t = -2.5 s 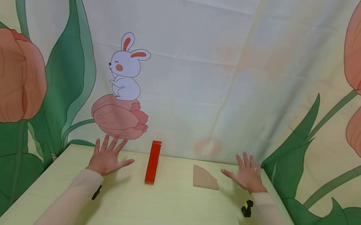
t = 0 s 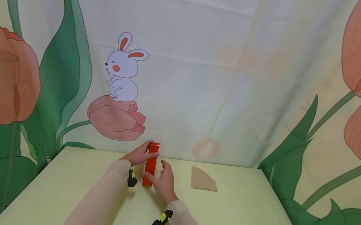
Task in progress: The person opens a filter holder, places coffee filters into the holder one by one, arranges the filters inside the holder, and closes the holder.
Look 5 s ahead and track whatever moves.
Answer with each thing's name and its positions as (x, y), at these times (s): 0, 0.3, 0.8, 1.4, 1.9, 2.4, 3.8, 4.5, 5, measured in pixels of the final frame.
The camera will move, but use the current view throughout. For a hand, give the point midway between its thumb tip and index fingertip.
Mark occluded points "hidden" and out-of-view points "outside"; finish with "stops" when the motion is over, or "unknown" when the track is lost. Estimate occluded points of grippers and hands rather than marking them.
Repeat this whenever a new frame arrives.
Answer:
orange filter holder with amber lid: (151, 164) (151, 165) (151, 164) (151, 164) (151, 165) (153, 164) (167, 187) (166, 202) (162, 208)
left hand: (155, 143) (156, 144) (157, 146) (157, 146) (157, 146) (157, 145) (162, 172) (161, 190) (158, 197)
right hand: (153, 159) (152, 159) (149, 161) (147, 162) (147, 163) (150, 162) (168, 185) (169, 197) (165, 202)

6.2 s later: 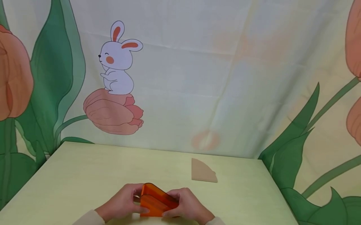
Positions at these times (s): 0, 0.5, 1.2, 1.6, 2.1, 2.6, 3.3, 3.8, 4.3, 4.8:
orange filter holder with amber lid: (157, 202) (153, 201) (150, 200) (148, 199) (149, 203) (149, 205) (152, 201) (155, 201) (157, 202) (158, 202)
right hand: (159, 195) (157, 195) (153, 195) (148, 184) (137, 179) (135, 182) (148, 176) (163, 173) (174, 174) (182, 175)

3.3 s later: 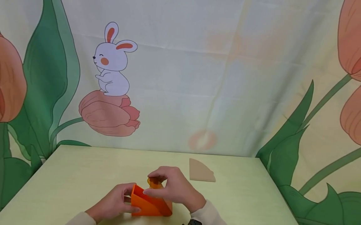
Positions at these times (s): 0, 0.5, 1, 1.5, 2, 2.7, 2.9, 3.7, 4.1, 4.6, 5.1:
right hand: (145, 177) (161, 174) (171, 174) (179, 175) (185, 176) (188, 177) (188, 177) (189, 178) (192, 170) (196, 158) (193, 159)

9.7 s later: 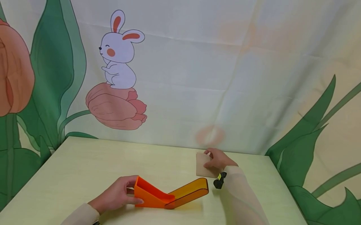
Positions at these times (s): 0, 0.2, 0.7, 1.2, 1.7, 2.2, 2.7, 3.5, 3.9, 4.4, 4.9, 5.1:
brown paper coffee filter: (203, 166) (203, 166) (204, 164) (206, 162) (204, 159) (202, 154) (191, 159) (170, 176) (163, 181) (157, 185) (155, 188) (154, 189)
right hand: (197, 155) (198, 156) (200, 155) (204, 153) (203, 151) (202, 148) (193, 151) (172, 164) (165, 168) (161, 173) (158, 176) (157, 178)

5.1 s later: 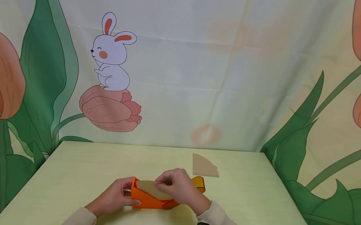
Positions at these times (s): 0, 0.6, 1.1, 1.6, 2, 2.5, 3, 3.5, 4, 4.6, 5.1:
right hand: (154, 178) (151, 182) (150, 186) (151, 187) (152, 188) (151, 190) (151, 188) (150, 186) stops

